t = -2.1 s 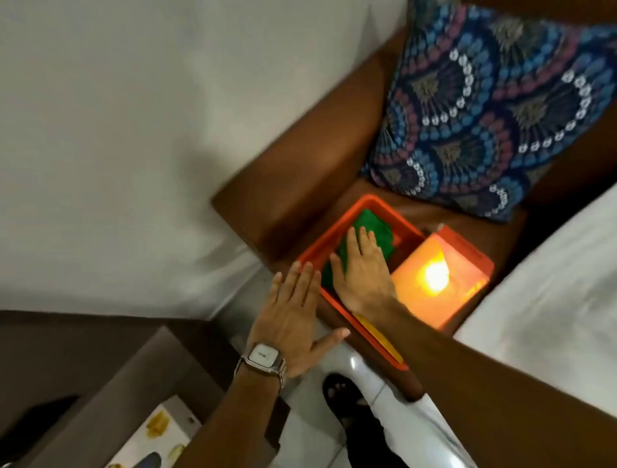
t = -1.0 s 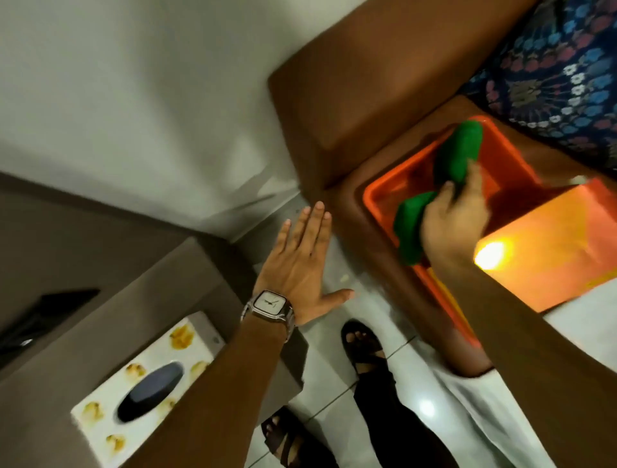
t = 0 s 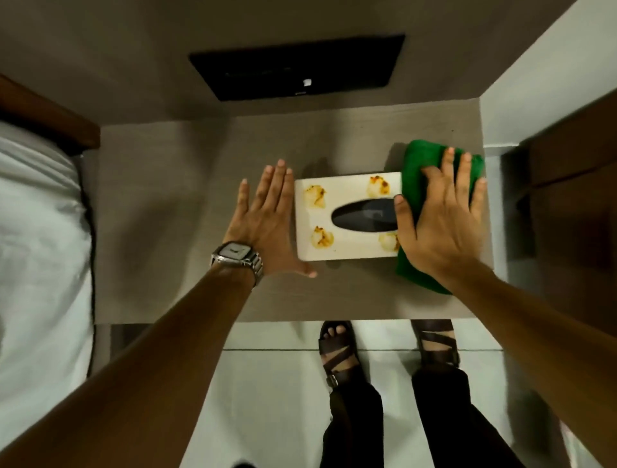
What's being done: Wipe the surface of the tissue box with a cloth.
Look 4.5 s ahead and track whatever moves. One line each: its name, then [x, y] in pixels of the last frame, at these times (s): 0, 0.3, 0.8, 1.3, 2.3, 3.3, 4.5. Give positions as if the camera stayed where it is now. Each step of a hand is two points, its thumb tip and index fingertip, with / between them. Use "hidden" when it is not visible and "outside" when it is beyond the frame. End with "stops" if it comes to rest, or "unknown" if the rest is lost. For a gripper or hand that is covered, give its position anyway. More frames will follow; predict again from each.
green cloth: [429, 207] [419, 208] [439, 211] [441, 208] [440, 187] [445, 195] [316, 206]
left hand: [319, 274]/[288, 171] [320, 269]/[297, 173] [317, 268]/[296, 174] [313, 270]/[295, 173] [314, 270]/[293, 172] [312, 270]/[290, 171] [341, 194]/[306, 160]
right hand: [404, 196]/[432, 165] [383, 199]/[413, 159] [416, 201]/[439, 166] [425, 196]/[444, 161] [422, 169]/[443, 134] [425, 204]/[446, 164] [414, 164]/[424, 134]

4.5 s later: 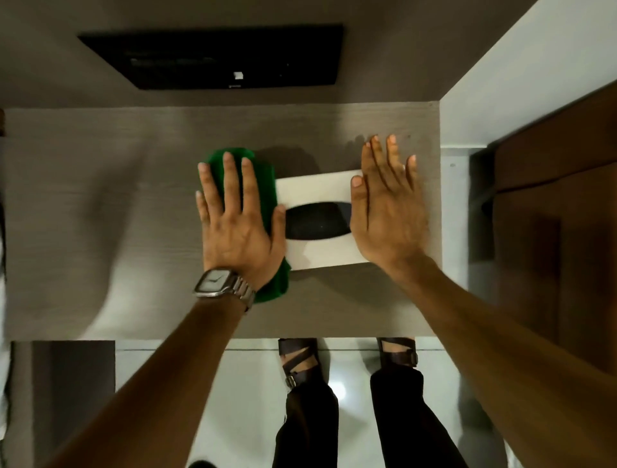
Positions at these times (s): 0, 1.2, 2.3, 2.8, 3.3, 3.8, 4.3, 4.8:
green cloth: [251, 220] [275, 208] [299, 209] [309, 212] [310, 211] [312, 210] [401, 203] outside
white tissue box cover: [316, 220] [313, 219] [310, 217] [341, 213] [344, 210] [343, 207] [311, 210] [269, 214]
left hand: [279, 207]/[242, 165] [318, 249]/[308, 203] [355, 206]/[336, 160] [272, 283]/[241, 175] [276, 275]/[248, 170] [280, 280]/[253, 168] [274, 289]/[250, 173] [563, 314]/[548, 175]
right hand: [358, 178]/[373, 142] [365, 175]/[381, 142] [371, 172]/[380, 144] [264, 214]/[279, 169] [265, 214]/[283, 171] [262, 203]/[276, 158] [388, 200]/[410, 161] outside

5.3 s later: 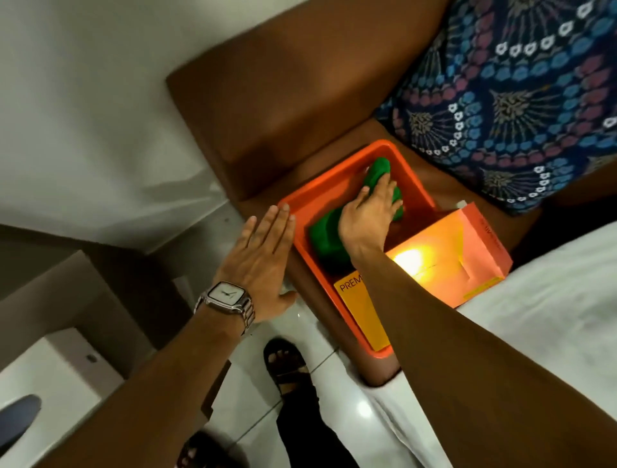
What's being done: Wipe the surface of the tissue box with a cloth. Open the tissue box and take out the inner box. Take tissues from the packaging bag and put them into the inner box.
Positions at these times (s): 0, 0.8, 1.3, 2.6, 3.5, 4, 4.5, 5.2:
white tissue box cover: [39, 405] [39, 405] [76, 373] [52, 381] outside outside outside hidden
orange tissue carton: [434, 268] [434, 268] [434, 268] [434, 268] [434, 268] [434, 268] [434, 268] [398, 275]
left hand: [303, 291]/[290, 210] [143, 383]/[94, 324] outside outside outside outside outside [476, 229]/[437, 206]
right hand: [365, 189]/[386, 179] [134, 305]/[159, 253] [26, 407]/[73, 354] [35, 387]/[79, 352] outside/[137, 430] [85, 450]/[130, 410] [47, 461]/[124, 396] [507, 268]/[526, 272]

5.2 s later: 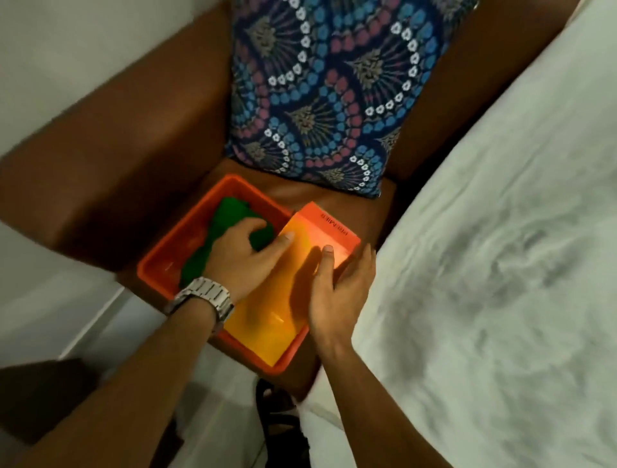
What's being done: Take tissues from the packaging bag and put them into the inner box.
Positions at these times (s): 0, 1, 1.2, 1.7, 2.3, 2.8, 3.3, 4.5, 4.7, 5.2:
orange tissue carton: [287, 285] [294, 286] [293, 286] [289, 288] [287, 288] [287, 290] [290, 293] [246, 324] [246, 324] hidden
stack of white tissues: hidden [321, 243] [321, 243] [321, 243] [321, 243] [304, 230] [370, 203] outside outside outside
left hand: [292, 226]/[271, 216] [299, 237]/[306, 223] [319, 239]/[304, 205] [285, 224]/[301, 218] [281, 220]/[282, 212] [283, 217]/[286, 206] [291, 202]/[294, 201] outside/[45, 321] outside outside
right hand: [333, 248]/[366, 244] [321, 255]/[345, 228] [342, 242]/[344, 222] [348, 253]/[343, 241] [322, 263]/[305, 240] [315, 253]/[305, 253] [348, 203]/[358, 198] [198, 266]/[200, 280] [54, 370]/[66, 380] outside

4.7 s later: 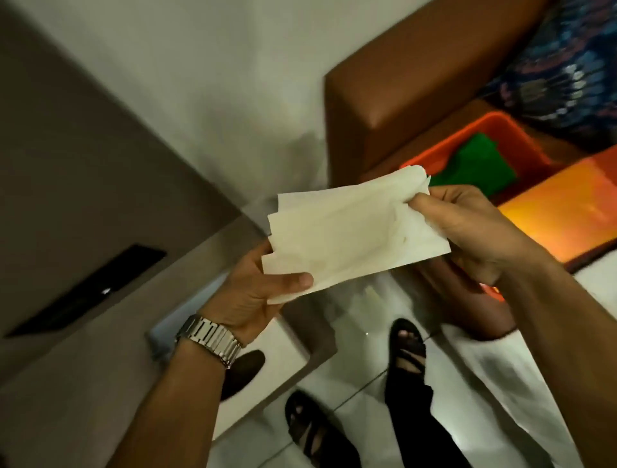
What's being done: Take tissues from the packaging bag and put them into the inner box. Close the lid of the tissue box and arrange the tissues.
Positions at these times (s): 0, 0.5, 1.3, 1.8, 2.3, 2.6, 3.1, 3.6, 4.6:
white tissue box cover: [253, 369] [253, 369] [253, 369] [253, 369] [253, 369] [253, 369] [257, 366] [223, 367] [194, 320]
stack of white tissues: [352, 232] [132, 354] [151, 347] [143, 349] [146, 345] [142, 352] [113, 377] stops
left hand: [316, 285]/[309, 241] [155, 349]/[160, 341] [175, 348]/[165, 359] [157, 336]/[145, 345] [162, 334]/[149, 338] [159, 339]/[146, 344] [152, 397]/[174, 397] [106, 416]/[133, 403] [113, 338]/[134, 349]
right hand: [405, 204]/[397, 218] [213, 294]/[210, 298] [218, 303]/[222, 281] [220, 301]/[222, 274] [220, 300]/[224, 282] [218, 299]/[223, 281] [272, 313]/[277, 313] [249, 317]/[254, 311] [228, 270]/[221, 289]

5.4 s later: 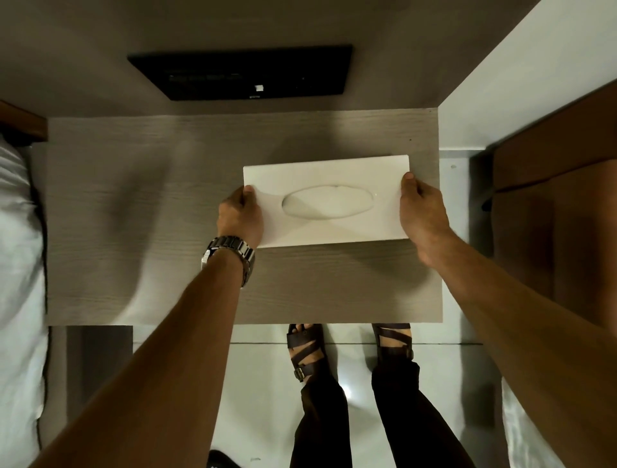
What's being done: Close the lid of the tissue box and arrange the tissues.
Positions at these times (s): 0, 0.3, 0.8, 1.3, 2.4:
white tissue box cover: [328, 202] [329, 212] [334, 219] stops
stack of white tissues: [328, 202] [328, 202] [328, 202] [308, 226] [287, 247]
left hand: [243, 186]/[258, 191] [246, 196]/[259, 202] [313, 241]/[250, 167] [310, 264]/[269, 176] [310, 265]/[269, 174]
right hand: [410, 172]/[390, 190] [412, 185]/[393, 205] [349, 211]/[350, 196] [329, 211]/[335, 210] [323, 208]/[330, 208]

